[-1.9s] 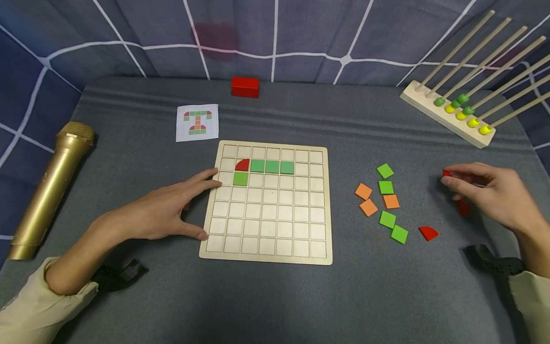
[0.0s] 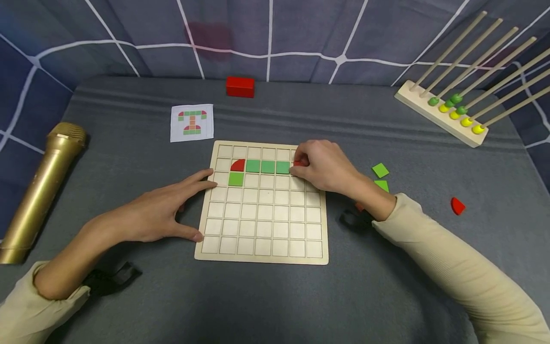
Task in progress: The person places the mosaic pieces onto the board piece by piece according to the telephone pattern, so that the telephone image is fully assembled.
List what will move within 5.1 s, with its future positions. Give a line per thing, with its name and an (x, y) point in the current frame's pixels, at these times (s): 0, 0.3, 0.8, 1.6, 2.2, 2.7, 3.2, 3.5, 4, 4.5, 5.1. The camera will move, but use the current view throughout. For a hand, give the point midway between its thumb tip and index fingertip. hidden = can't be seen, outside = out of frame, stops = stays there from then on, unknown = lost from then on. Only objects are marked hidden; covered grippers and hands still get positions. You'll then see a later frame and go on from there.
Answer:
green square tile: (380, 170) (380, 170) (380, 170) (380, 170) (380, 170) (380, 170) (380, 170) (379, 174) (379, 174) (379, 173) (357, 167)
right hand: (292, 168) (291, 170) (291, 170) (310, 159) (374, 160) (387, 167) (382, 167) (381, 169) (381, 171) (380, 170) (358, 167)

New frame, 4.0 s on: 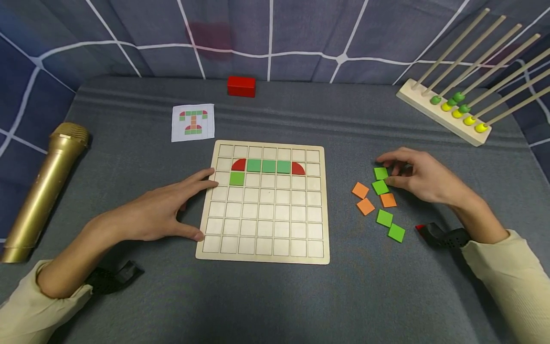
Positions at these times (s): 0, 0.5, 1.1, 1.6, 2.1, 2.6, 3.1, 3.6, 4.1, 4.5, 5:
green square tile: (381, 173) (380, 172) (358, 166) (323, 172) (298, 183) stops
right hand: (382, 170) (382, 169) (359, 166) (321, 175) (294, 181) (294, 181) (296, 180) (329, 174) (358, 182) (355, 185) (354, 186)

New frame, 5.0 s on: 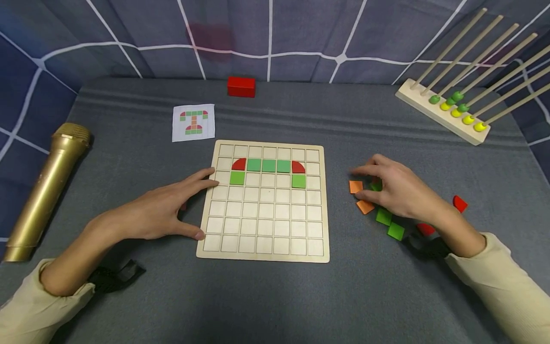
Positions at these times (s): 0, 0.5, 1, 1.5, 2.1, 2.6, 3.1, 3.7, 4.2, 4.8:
orange square tile: (356, 186) (355, 189) (354, 187) (330, 181) (275, 180) (269, 181) stops
right hand: (353, 185) (355, 190) (353, 186) (329, 183) (274, 183) (266, 180) (265, 180) (286, 179) (350, 186) (364, 208)

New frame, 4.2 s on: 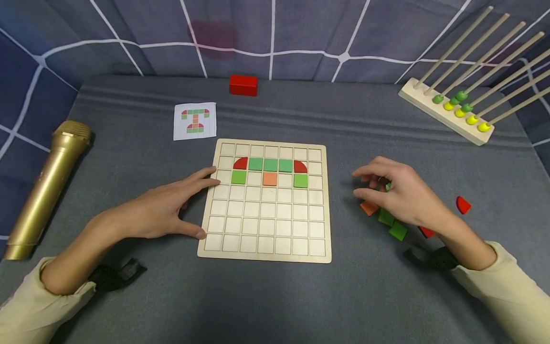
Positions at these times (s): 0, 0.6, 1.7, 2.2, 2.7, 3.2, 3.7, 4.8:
orange square tile: (369, 207) (369, 207) (366, 205) (365, 205) (363, 207) (362, 211) (354, 200) (270, 195)
right hand: (353, 186) (367, 208) (363, 210) (363, 209) (363, 212) (361, 214) (351, 205) (268, 197)

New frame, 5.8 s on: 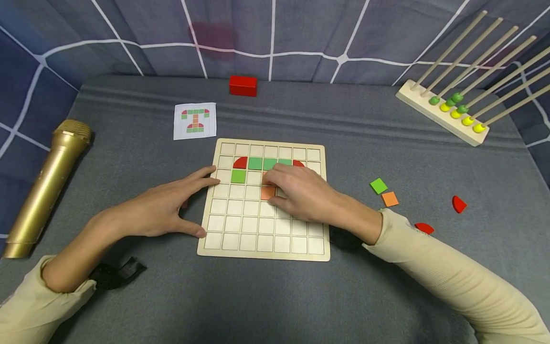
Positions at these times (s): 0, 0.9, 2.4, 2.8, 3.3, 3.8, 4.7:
orange square tile: (389, 199) hidden (392, 200) (391, 197) (391, 197) (388, 195) (279, 200)
right hand: (265, 195) (357, 191) (395, 205) (394, 202) (392, 202) (389, 201) (277, 201)

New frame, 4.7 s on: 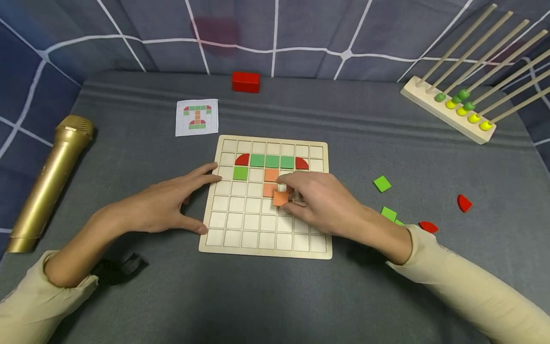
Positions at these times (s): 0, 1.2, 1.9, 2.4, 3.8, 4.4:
orange square tile: (281, 198) (269, 206) stops
red quarter-circle tile: (464, 203) (464, 203) (464, 203) hidden (465, 205) (456, 194)
right hand: (278, 198) (265, 207) (320, 198) (401, 202) (465, 205) (456, 192)

